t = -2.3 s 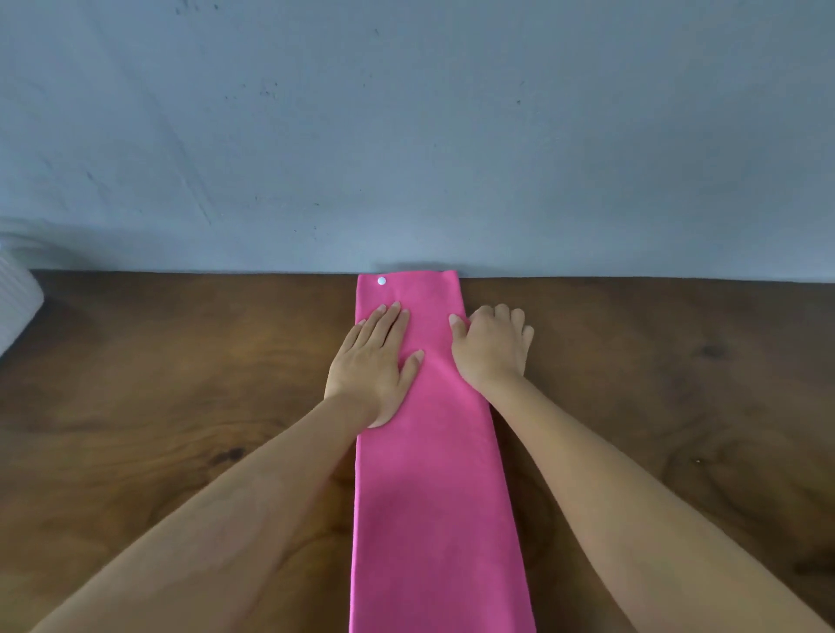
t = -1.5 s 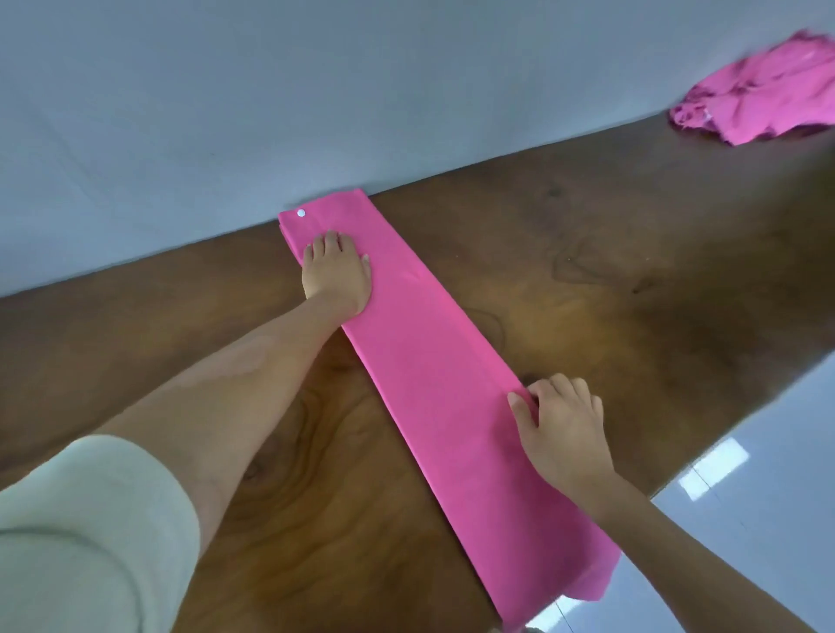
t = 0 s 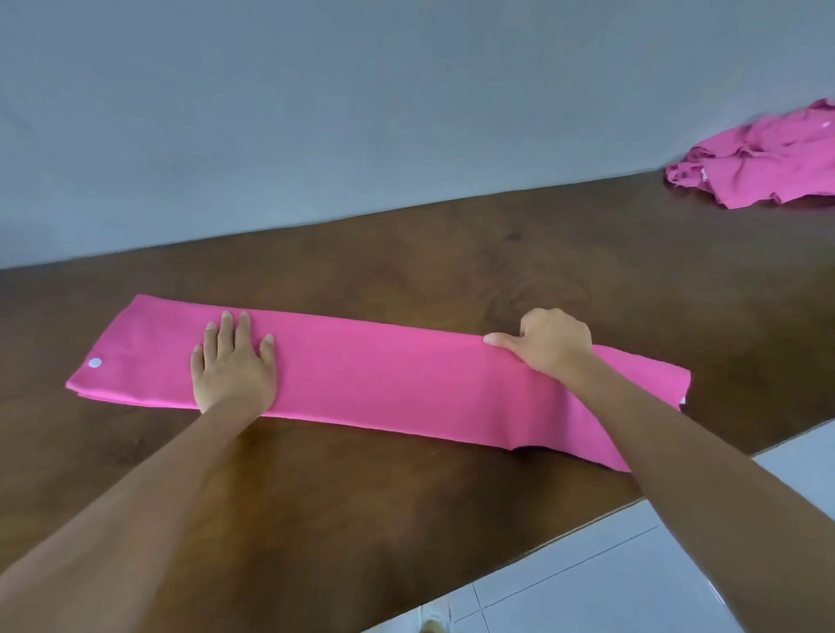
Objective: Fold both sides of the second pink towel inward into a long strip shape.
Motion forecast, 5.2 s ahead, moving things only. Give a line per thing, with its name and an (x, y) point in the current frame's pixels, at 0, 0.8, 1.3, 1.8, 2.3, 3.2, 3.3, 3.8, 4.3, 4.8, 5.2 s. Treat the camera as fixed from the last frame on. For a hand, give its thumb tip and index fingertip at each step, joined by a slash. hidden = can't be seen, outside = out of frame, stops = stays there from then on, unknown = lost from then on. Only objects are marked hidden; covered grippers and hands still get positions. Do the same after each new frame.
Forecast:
pink towel with loop strap: (381, 378) (426, 377) (404, 373) (387, 372) (396, 371) (376, 374) (375, 374) (397, 374) stops
left hand: (265, 336)/(238, 315) (428, 407)/(421, 365) (456, 390)/(453, 391) (477, 408)/(453, 397) (435, 350)/(445, 344) (482, 413)/(476, 408) (488, 412)/(475, 404) (459, 382)/(443, 327) (351, 368)/(338, 320) (213, 358)/(197, 313) (243, 353)/(227, 315)
right hand: (485, 333)/(531, 350) (536, 328)/(540, 325) (572, 417)/(564, 372) (642, 421)/(618, 390) (677, 302)/(663, 288) (694, 423)/(677, 401) (684, 424)/(673, 398) (504, 339)/(498, 310) (420, 354)/(449, 316) stops

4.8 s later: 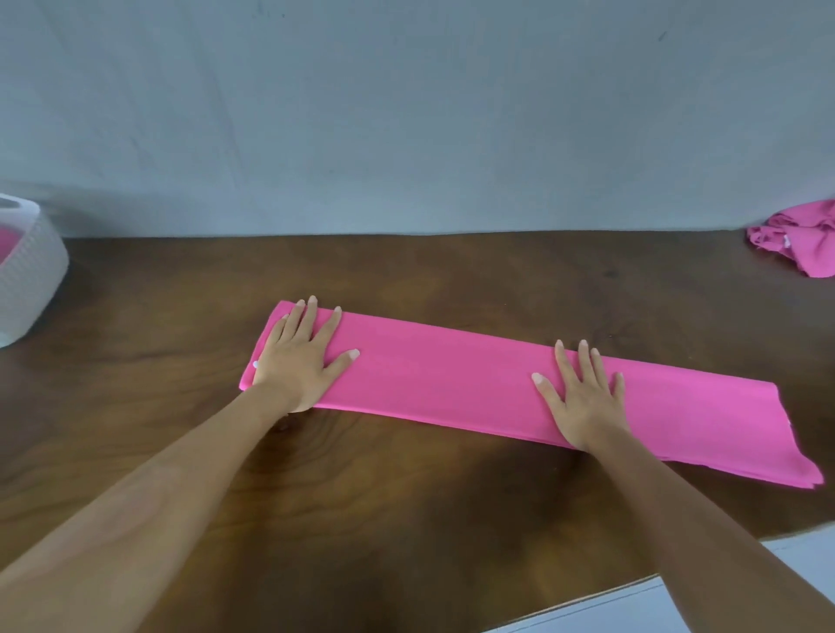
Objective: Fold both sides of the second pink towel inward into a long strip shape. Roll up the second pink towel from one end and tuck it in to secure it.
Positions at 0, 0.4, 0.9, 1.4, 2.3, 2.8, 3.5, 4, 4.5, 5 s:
left hand: (354, 347)/(335, 304) (382, 347)/(361, 310) (546, 376)/(531, 341) (559, 380)/(533, 341) (576, 433)/(527, 394) (644, 550)/(582, 517) (773, 474)/(725, 465) (805, 434)/(781, 432) (789, 433)/(783, 428) (794, 426)/(774, 423)
right hand: (540, 376)/(562, 343) (541, 372)/(565, 342) (566, 373)/(578, 344) (700, 404)/(704, 367) (734, 408)/(729, 370) (738, 411)/(732, 372) (765, 418)/(734, 380) (797, 406)/(789, 393) (807, 405)/(810, 409) (786, 415)/(767, 407)

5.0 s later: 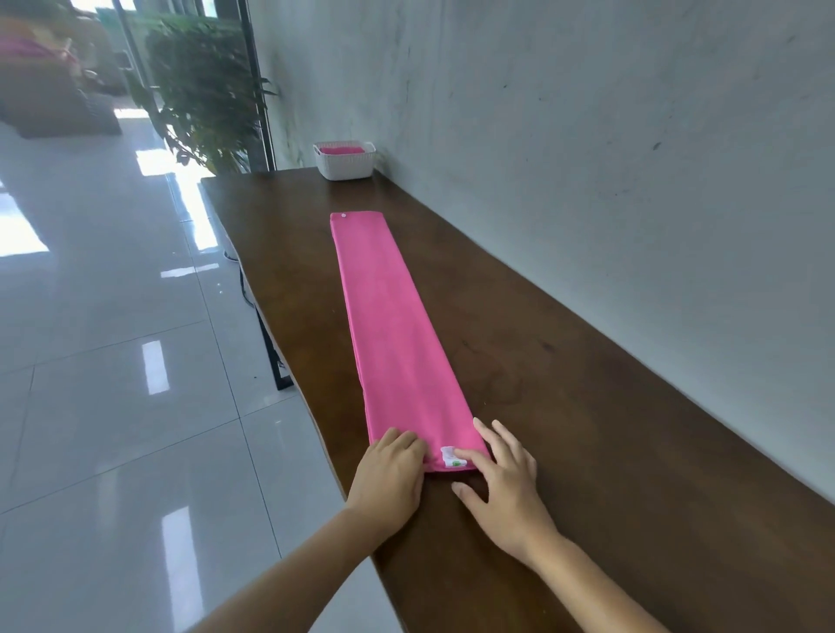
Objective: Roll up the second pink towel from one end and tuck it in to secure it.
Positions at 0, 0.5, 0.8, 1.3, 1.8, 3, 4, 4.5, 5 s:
pink towel with loop strap: (388, 313) (386, 319) (386, 320) (386, 321) (385, 323) (386, 330) (385, 338) (383, 338) (380, 347)
left hand: (429, 455)/(431, 452) (415, 500)/(392, 488) (385, 467)/(377, 482) (383, 483)/(380, 480) (397, 495)/(394, 499) (389, 475)/(386, 481) (381, 461)/(367, 460) (381, 472)/(371, 471) (369, 463)/(362, 475)
right hand: (454, 479)/(450, 451) (439, 472)/(438, 468) (445, 478)/(445, 477) (448, 477)/(444, 467) (445, 491)/(436, 484) (433, 455)/(448, 463) (441, 457)/(455, 468) (437, 442)/(454, 450) (437, 475)/(441, 472)

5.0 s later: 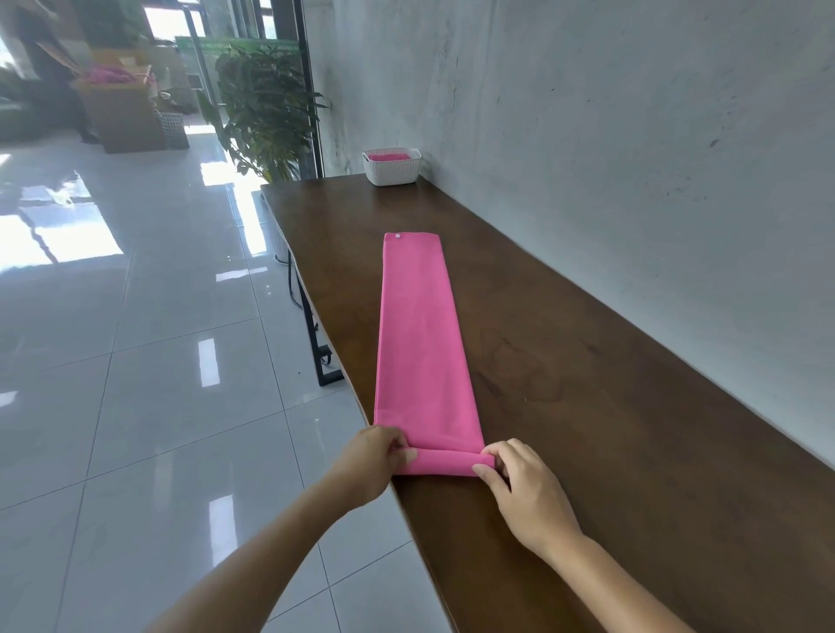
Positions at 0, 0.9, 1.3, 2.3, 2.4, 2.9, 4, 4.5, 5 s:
pink towel with loop strap: (421, 345) (420, 341) (420, 354) (417, 349) (417, 349) (417, 342) (413, 320) (407, 306) (405, 297)
left hand: (411, 448)/(404, 458) (400, 438)/(396, 433) (398, 440)/(391, 442) (390, 414)/(363, 417) (390, 407)/(361, 412) (392, 413)/(379, 396) (397, 377)/(385, 364) (394, 346)/(377, 352) (390, 322)/(385, 318)
right hand: (477, 463)/(481, 461) (469, 438)/(482, 437) (473, 452)/(483, 452) (454, 420)/(464, 414) (451, 430)/(463, 409) (451, 399)/(465, 411) (445, 361)/(459, 369) (440, 346)/(453, 342) (441, 323)/(454, 332)

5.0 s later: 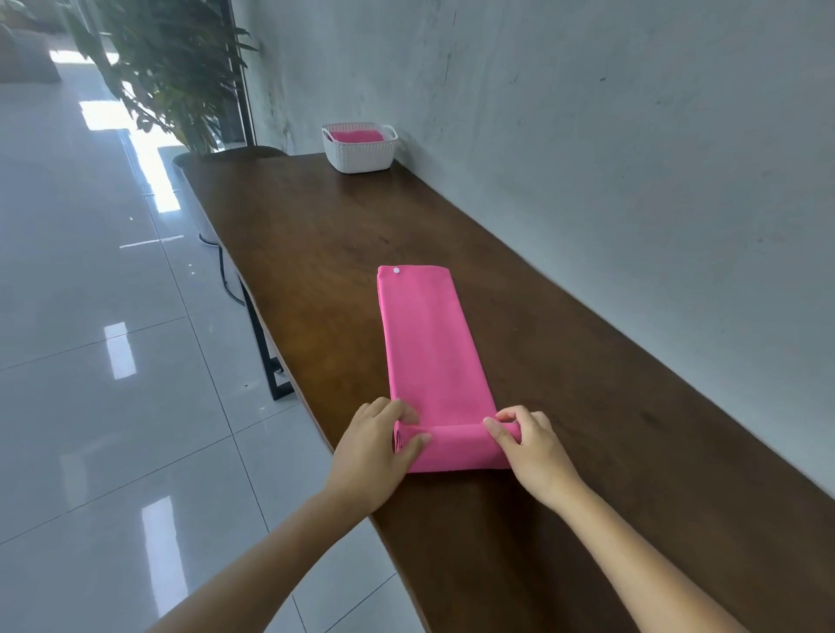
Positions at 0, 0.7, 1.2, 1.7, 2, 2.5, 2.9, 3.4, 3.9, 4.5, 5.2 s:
pink towel with loop strap: (437, 378) (428, 364) (426, 368) (425, 361) (414, 368) (407, 359) (406, 351) (401, 375) (398, 373) (393, 375) (397, 383)
left hand: (429, 430)/(419, 421) (424, 416)/(413, 404) (411, 398)/(408, 392) (411, 403)/(395, 377) (389, 387)/(378, 385) (380, 363)/(376, 356) (394, 392)/(380, 349) (388, 387)/(377, 382) (387, 388)/(380, 364) (377, 383)/(374, 360) (374, 369)/(374, 355)
right hand: (489, 416)/(497, 415) (484, 395)/(483, 397) (468, 392)/(476, 399) (459, 364)/(474, 376) (447, 402)/(455, 385) (437, 362)/(447, 380) (435, 336)/(450, 349) (435, 388)/(443, 363) (429, 362)/(436, 372) (428, 361)/(430, 353) (421, 362)/(429, 355)

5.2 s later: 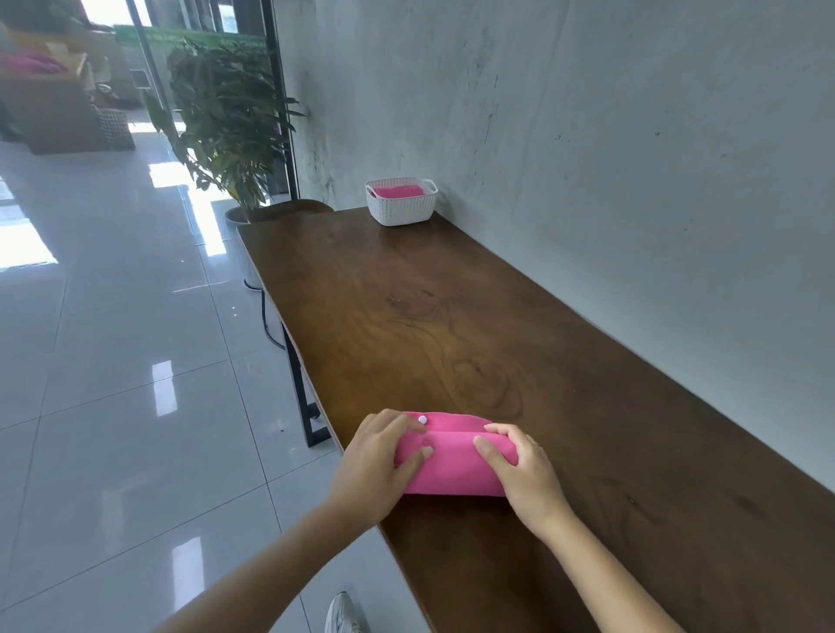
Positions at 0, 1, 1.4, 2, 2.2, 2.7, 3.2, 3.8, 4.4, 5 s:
pink towel with loop strap: (453, 459) (453, 473) (458, 450) (455, 444) (445, 462) (398, 456) (386, 454) (394, 474) (364, 468) (328, 387)
left hand: (429, 444)/(427, 427) (434, 452)/(429, 444) (468, 462)/(474, 413) (493, 461)/(461, 395) (481, 453)/(452, 398) (429, 421)/(392, 386) (415, 411)/(379, 380) (428, 436)/(395, 398) (383, 431)/(395, 396) (328, 361)/(328, 332)
right hand: (480, 437)/(485, 425) (491, 460)/(491, 432) (485, 409)/(483, 426) (524, 375)/(483, 402) (518, 375)/(471, 397) (446, 460)/(439, 457) (457, 459)/(449, 477) (475, 437)/(461, 410) (389, 451)/(427, 357) (344, 359)/(367, 310)

